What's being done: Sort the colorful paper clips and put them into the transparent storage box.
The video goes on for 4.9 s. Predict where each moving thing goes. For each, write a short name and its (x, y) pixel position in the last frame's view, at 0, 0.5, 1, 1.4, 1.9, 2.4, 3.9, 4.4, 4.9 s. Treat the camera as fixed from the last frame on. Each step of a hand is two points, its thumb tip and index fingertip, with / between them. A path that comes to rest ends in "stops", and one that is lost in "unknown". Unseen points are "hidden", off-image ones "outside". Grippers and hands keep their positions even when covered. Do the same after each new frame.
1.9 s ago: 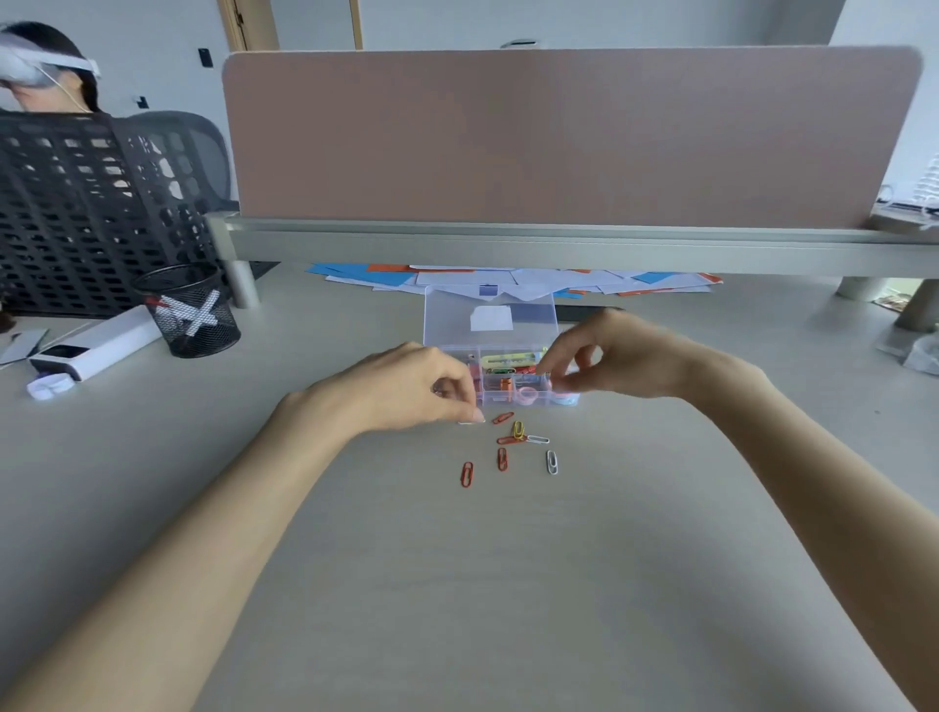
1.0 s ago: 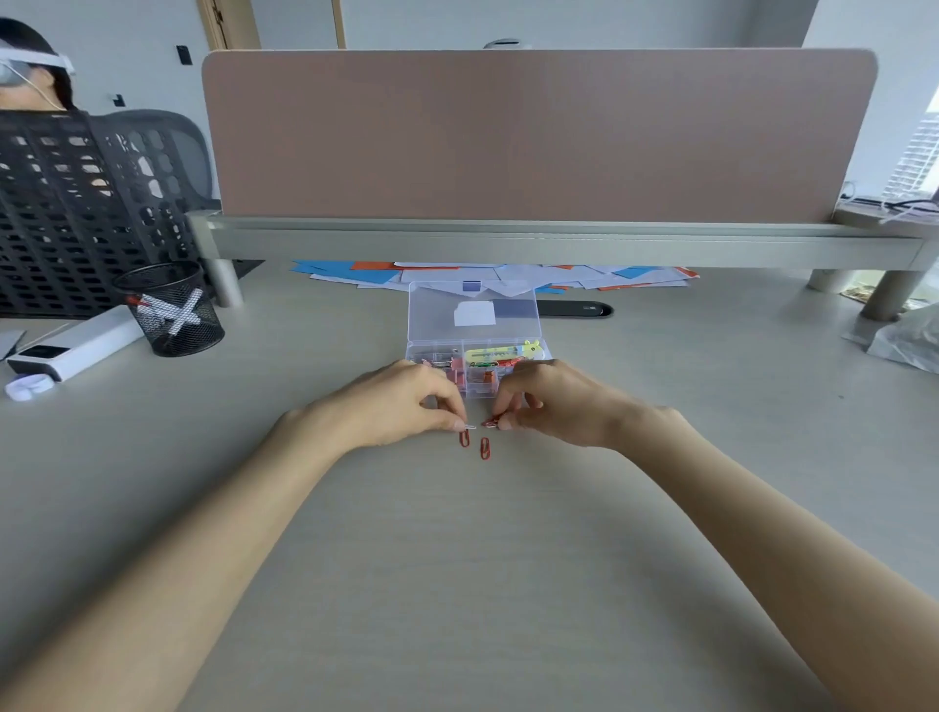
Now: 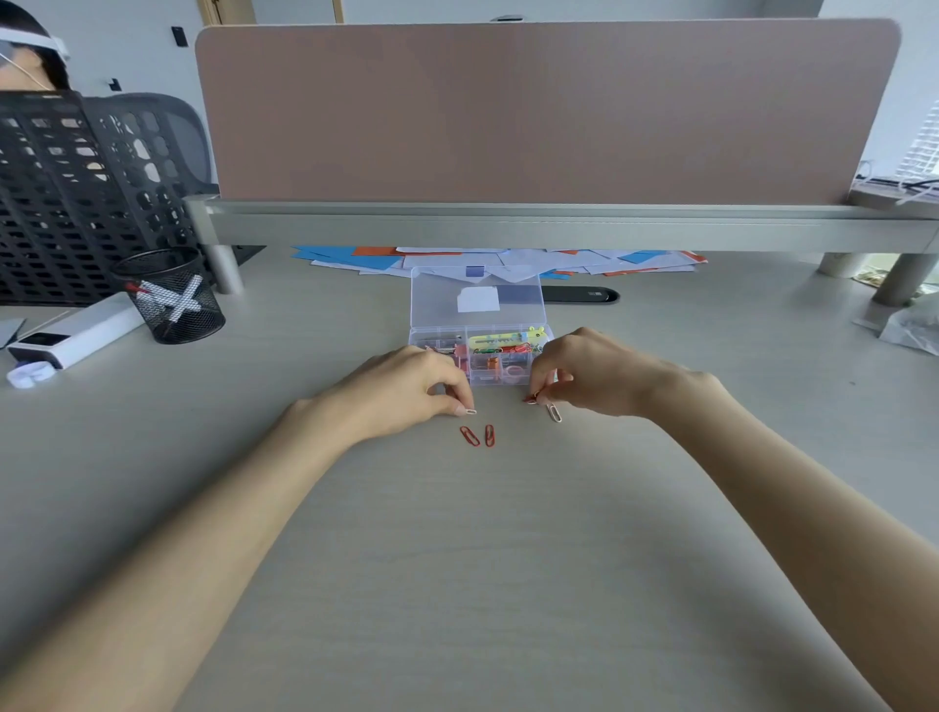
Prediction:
bunch of red and white paper clips: (478, 433) (481, 434) (484, 432) (500, 433) (500, 433) (502, 427) (464, 405) (453, 431) (452, 439)
bunch of red, yellow and white paper clips: (540, 404) (543, 409) (559, 420) (542, 418) (546, 401) (567, 407) (560, 429) (574, 422) (555, 417)
left hand: (467, 407)/(472, 409) (483, 401)/(499, 411) (471, 441)/(502, 416) (495, 434)/(509, 424) (497, 431)/(498, 430) (495, 420)/(490, 425) (458, 412)/(458, 410) (452, 412)/(456, 421) (476, 438)/(448, 426)
right hand: (538, 397)/(531, 400) (544, 399)/(531, 404) (561, 441)/(526, 417) (541, 419)/(532, 420) (550, 397)/(540, 405) (565, 395)/(549, 403) (571, 434)/(571, 432) (576, 428)/(578, 425) (561, 417)/(560, 416)

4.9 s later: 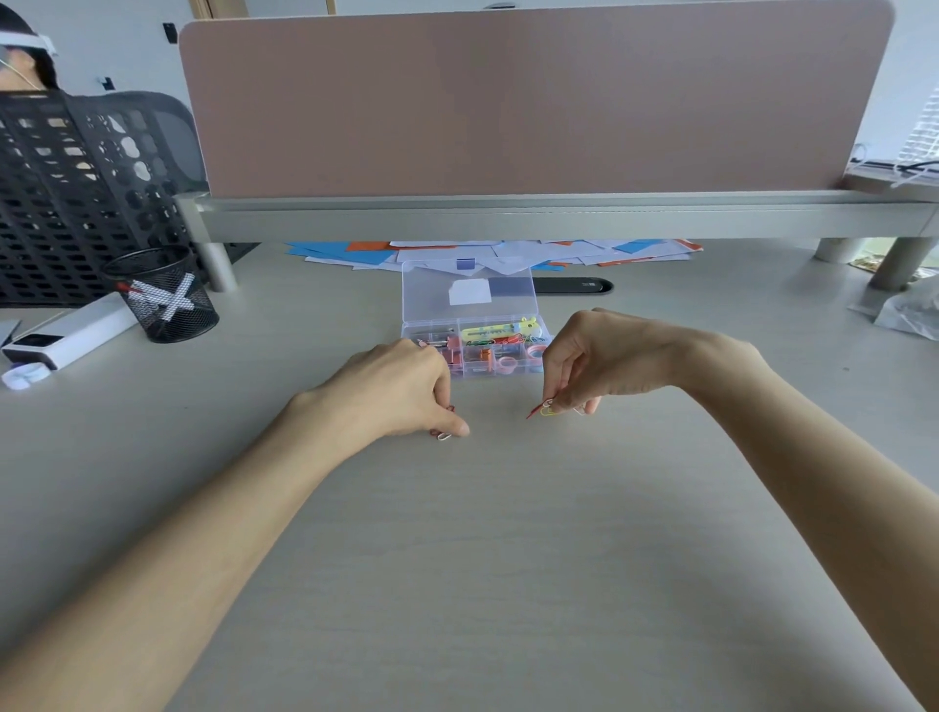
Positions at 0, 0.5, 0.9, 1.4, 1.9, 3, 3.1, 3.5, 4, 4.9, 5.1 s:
bunch of red and white paper clips: (443, 432) (434, 421) (432, 418) (432, 415) (434, 417) (446, 417) (449, 417) (452, 413) (454, 413) (488, 326) (496, 336)
bunch of red, yellow and white paper clips: (544, 408) (542, 409) (474, 400) (450, 410) (455, 410) (488, 388) (485, 392) (488, 390) (493, 382) (513, 318) (511, 330)
left hand: (467, 430)/(439, 419) (432, 408)/(435, 416) (422, 413)/(426, 412) (412, 409)/(426, 415) (401, 405)/(412, 407) (450, 429)/(451, 403) (451, 418)/(455, 408) (453, 416)/(438, 414) (446, 418)/(443, 416) (491, 331)/(481, 326) (497, 333)/(489, 329)
right hand: (551, 408)/(550, 407) (550, 408)/(551, 409) (492, 401)/(490, 400) (467, 399)/(457, 406) (472, 411)/(459, 410) (500, 390)/(488, 388) (498, 392)/(485, 391) (504, 390)/(489, 390) (504, 385)/(493, 381) (522, 323)/(514, 316) (523, 324)/(510, 324)

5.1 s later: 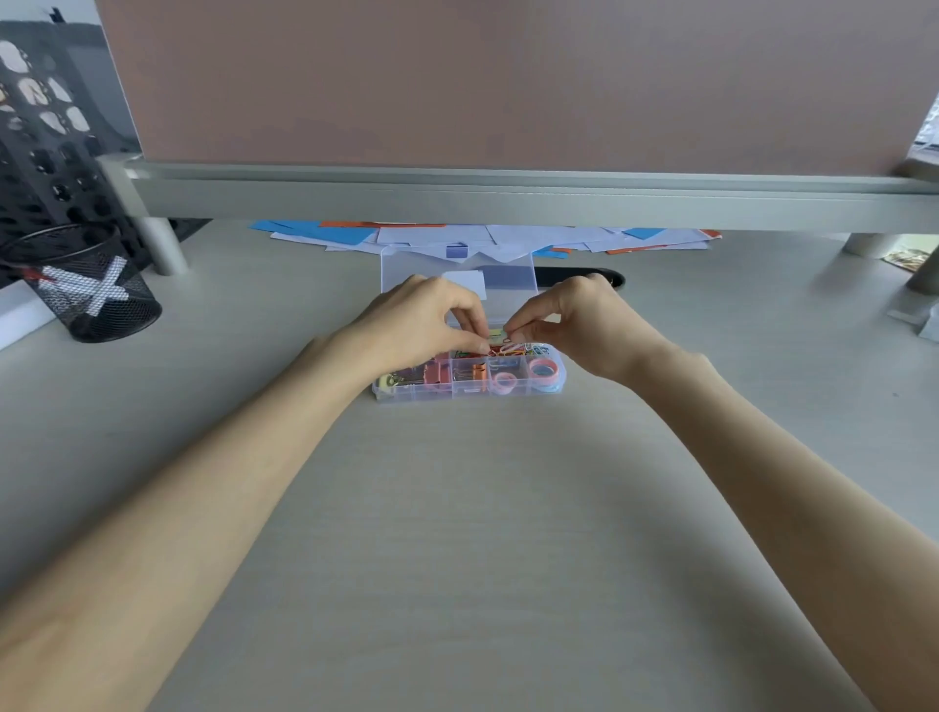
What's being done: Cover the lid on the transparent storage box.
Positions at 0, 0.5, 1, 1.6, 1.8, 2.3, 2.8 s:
transparent storage box lid: (464, 276) (464, 276) (459, 275) (473, 313) (470, 369) (473, 383) (472, 388)
left hand: (494, 344)/(484, 339) (409, 295)/(423, 294) (385, 299)/(385, 271) (337, 304)/(393, 324) (380, 350)/(399, 365) (403, 400)/(436, 376) (464, 451)/(439, 384)
right hand: (525, 332)/(510, 332) (562, 291)/(543, 281) (551, 307)/(552, 270) (594, 290)/(557, 309) (550, 349)/(536, 381) (504, 401)/(501, 408) (480, 445)/(501, 401)

